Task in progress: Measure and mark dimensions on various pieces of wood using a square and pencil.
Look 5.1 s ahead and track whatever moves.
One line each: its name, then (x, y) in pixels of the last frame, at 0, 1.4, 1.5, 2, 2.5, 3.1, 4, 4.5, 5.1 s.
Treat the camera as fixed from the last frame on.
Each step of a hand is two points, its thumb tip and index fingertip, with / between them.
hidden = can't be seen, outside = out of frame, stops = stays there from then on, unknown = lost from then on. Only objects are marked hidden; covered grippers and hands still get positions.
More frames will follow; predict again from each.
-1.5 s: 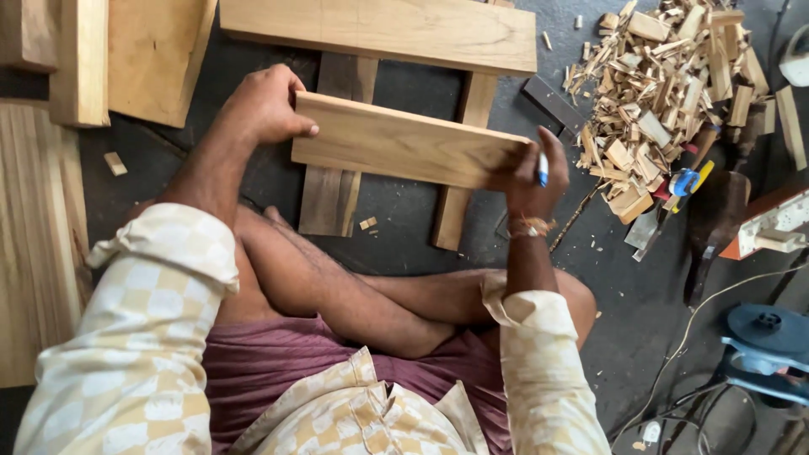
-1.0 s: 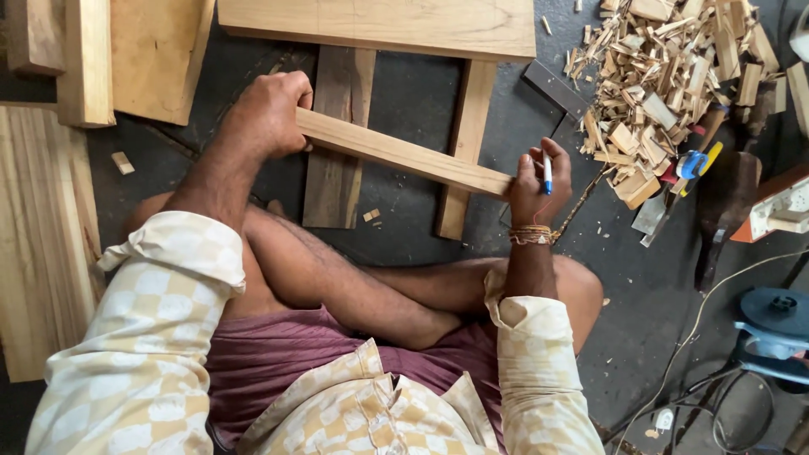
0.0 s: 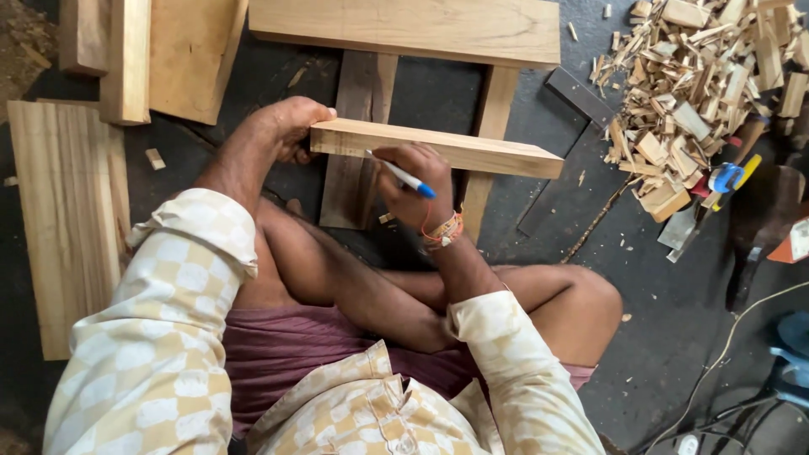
short light wooden plank: (436, 148) (397, 138) (396, 136) (417, 123) stops
long light wooden plank: (126, 57) (126, 57) (126, 57) outside (320, 1) (430, 167) (398, 172) (412, 162) (402, 157)
white pen with blue cap: (404, 176) (540, 170) (543, 168) (547, 169) (552, 197) (604, 259) (463, 185) (573, 187) (580, 197)
left hand: (334, 113)/(327, 139) (258, 47)/(240, 61) (172, 59)/(92, 5) (129, 81)/(126, 73) (228, 127)/(215, 80) (341, 171)/(341, 168) (294, 163)/(267, 116) (290, 191)/(278, 136) (271, 119)/(267, 129)
right hand: (384, 165)/(379, 152) (514, 140)/(538, 129) (522, 146)/(546, 135) (531, 148)/(550, 139) (533, 164)/(551, 147) (614, 216)/(605, 204) (437, 175)/(434, 171) (578, 176)/(579, 172) (569, 166)/(559, 179)

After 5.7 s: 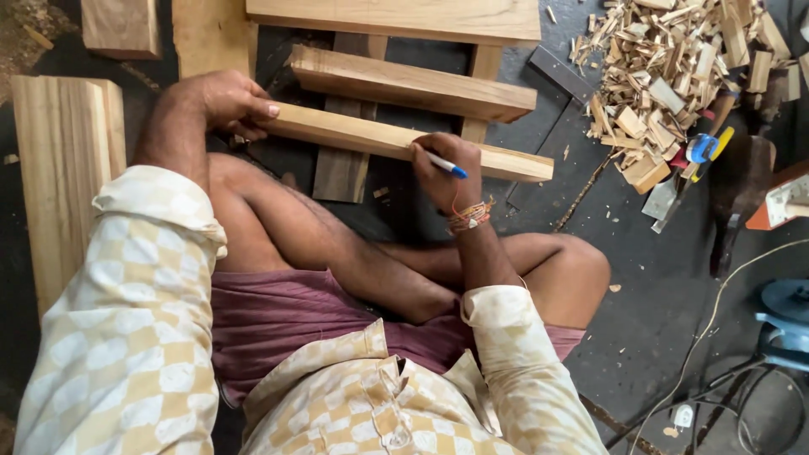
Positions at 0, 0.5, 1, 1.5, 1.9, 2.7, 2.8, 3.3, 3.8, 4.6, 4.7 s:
long light wooden plank: (394, 142) (394, 141) (386, 105) (388, 101) (383, 98) (380, 130) stops
wooden plank with a dark knot: (121, 25) (121, 25) (121, 25) (121, 25) (121, 25) outside outside (370, 28) (441, 177) (419, 173) (418, 175)
white pen with blue cap: (441, 162) (575, 175) (540, 152) (531, 149) (540, 154) (581, 175) (584, 179) (580, 193) (593, 205) (560, 213) (558, 219)
left hand: (280, 109)/(274, 114) (271, 109)/(263, 116) (263, 105)/(238, 79) (401, 120)/(420, 65) (426, 128)/(427, 61) outside outside (216, 52)/(297, 75) (310, 86)/(372, 155) (367, 160)/(281, 83) (368, 159)/(271, 74)
right hand: (414, 143)/(418, 141) (538, 155)/(534, 156) (514, 134)/(535, 119) (503, 130)/(533, 103) (517, 145)/(538, 116) (567, 161)/(578, 150) (569, 163)/(580, 151) (581, 166)/(596, 158) (570, 174)/(572, 155) (525, 190)/(544, 168) (522, 193)/(545, 172)

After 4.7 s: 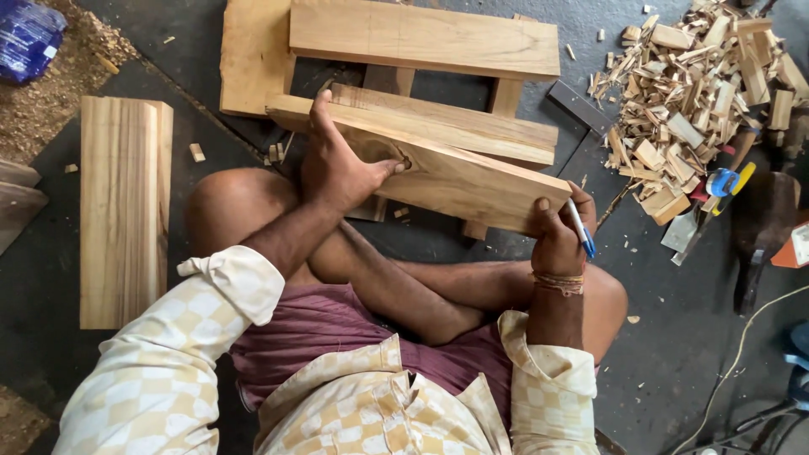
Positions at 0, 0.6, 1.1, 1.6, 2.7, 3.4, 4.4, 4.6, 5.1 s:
wooden plank with a dark knot: (446, 181) (446, 180) (446, 184) (449, 191) (444, 191) (439, 192) (446, 201) (452, 201) (468, 200)
white pen with blue cap: (580, 227) (576, 232) (573, 228) (565, 218) (547, 218) (446, 223) (480, 211) (466, 206) (459, 201)
left hand: (402, 164)/(325, 88) (393, 163)/(348, 107) (396, 166)/(353, 116) (359, 140)/(361, 139) (374, 146)/(368, 132) (387, 158)/(377, 143) (395, 173)/(388, 153) (398, 174)/(392, 154) (414, 169)/(408, 148)
right hand: (545, 202)/(567, 184) (537, 206)/(563, 188) (538, 203)/(556, 189) (539, 202)/(543, 193) (526, 204)/(531, 199) (440, 199)/(440, 179) (477, 196)/(476, 192) (442, 196)/(461, 197) (458, 194)/(471, 186)

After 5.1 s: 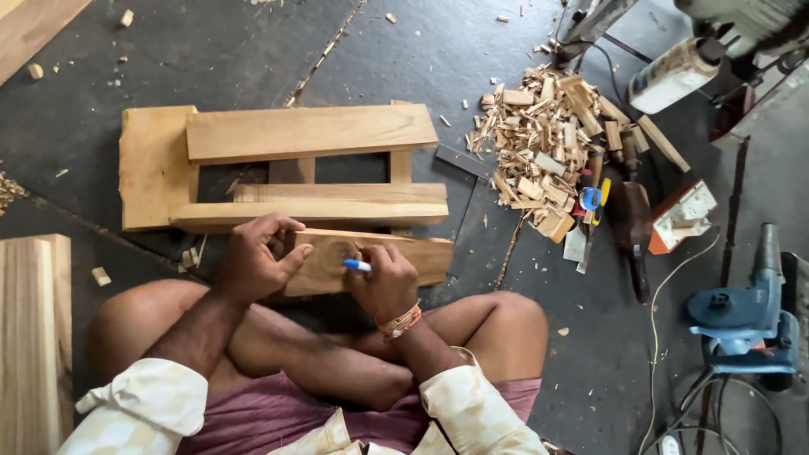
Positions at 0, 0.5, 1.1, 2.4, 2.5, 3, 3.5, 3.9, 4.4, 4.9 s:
wooden plank with a dark knot: (367, 263) (355, 263) (351, 262) (361, 262) (362, 262) (345, 259) (333, 248) (338, 235) (345, 229) (346, 243)
white pen with blue cap: (358, 265) (356, 262) (391, 244) (377, 249) (377, 251) (415, 255) (447, 233) (439, 227) stops
left hand: (308, 248)/(298, 230) (308, 254)/(297, 236) (306, 254)/(294, 237) (307, 259)/(295, 240) (306, 258)/(295, 240) (285, 260)/(277, 234) (238, 276)/(216, 261) (251, 256)/(238, 250) (258, 233)/(251, 240) (268, 266)/(257, 282)
right hand: (355, 259)/(365, 250) (351, 264)/(365, 258) (361, 257)/(377, 240) (360, 261)/(378, 253) (360, 263)/(380, 257) (402, 278)/(412, 251) (422, 247)/(436, 240) (417, 232)/(428, 236) (443, 212)/(435, 229) (424, 239)/(439, 247)

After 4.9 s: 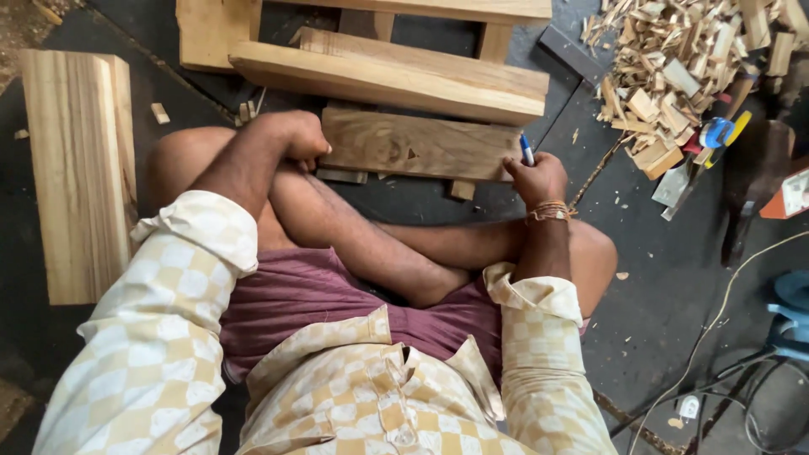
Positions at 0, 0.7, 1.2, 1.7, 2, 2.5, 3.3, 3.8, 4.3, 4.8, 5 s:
short light wooden plank: (423, 59) (447, 75) (403, 34) (410, 34) stops
long light wooden plank: (387, 83) (390, 93) (355, 53) (372, 65) stops
wooden plank with a dark knot: (420, 145) (413, 158) (413, 158) (413, 158) (413, 158) (413, 158) (413, 158) (393, 162) (452, 166) (584, 190) (491, 170)
white pen with blue cap: (526, 150) (699, 149) (615, 163) (514, 179) (444, 191) (534, 143) (528, 148) (485, 145) (490, 170) (622, 211) (533, 184)
blue tape measure: (717, 133) (717, 133) (693, 133) (427, 183) (393, 207) (268, 146) (274, 154) (293, 153) (312, 153) (309, 160) (309, 159)
left hand: (329, 151)/(315, 164) (367, 132)/(396, 54) (364, 83)/(360, 22) (442, 151)/(453, 148) (424, 155)/(416, 167) (308, 139)/(295, 139) (308, 139)/(319, 144) (355, 141)/(356, 134) (348, 136)/(337, 118) (348, 140)/(339, 131) (352, 129)/(343, 128)
right hand: (505, 159)/(519, 172) (690, 156)/(703, 147) (685, 156)/(712, 139) (418, 191)/(438, 151) (407, 203)/(417, 193) (515, 147)/(531, 151) (516, 147)/(523, 150) (477, 138)/(489, 132) (483, 205)/(494, 139) (598, 230)/(631, 186) (513, 207)/(538, 150)

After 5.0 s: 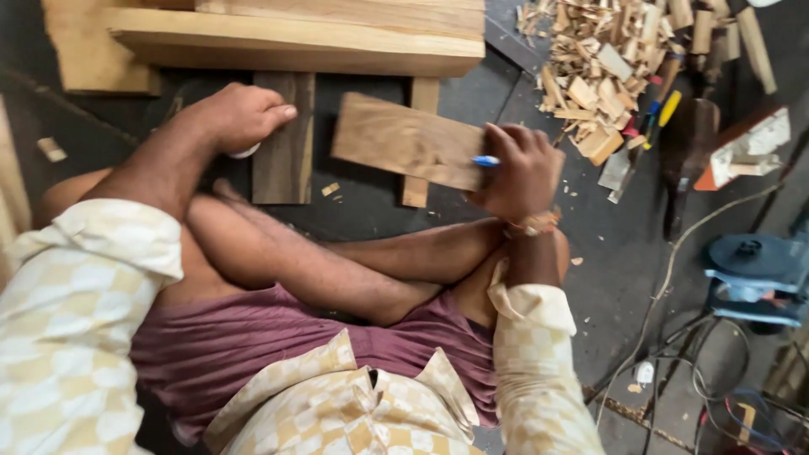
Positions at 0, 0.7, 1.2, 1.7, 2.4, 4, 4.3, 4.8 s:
wooden plank with a dark knot: (442, 149) (363, 138) (363, 139) (362, 139) (630, 75) hidden (615, 121) (615, 121)
white pen with blue cap: (487, 162) (431, 155) (438, 150) (413, 153) (613, 139) (567, 119) (530, 99) (446, 142)
blue tape measure: (240, 148) (230, 140) (229, 143) (229, 143) hidden (215, 112) (215, 112) hidden
left hand: (290, 113)/(281, 113) (284, 136)/(264, 103) (280, 134)/(259, 106) (280, 132)/(258, 103) (298, 149)/(278, 96) unknown
right hand: (469, 188)/(490, 126) (407, 141)/(406, 138) (410, 142)/(413, 139) (387, 152)/(404, 113) (593, 130)/(628, 121) (546, 108)/(557, 96) (531, 93)/(542, 90) (423, 119)/(437, 92)

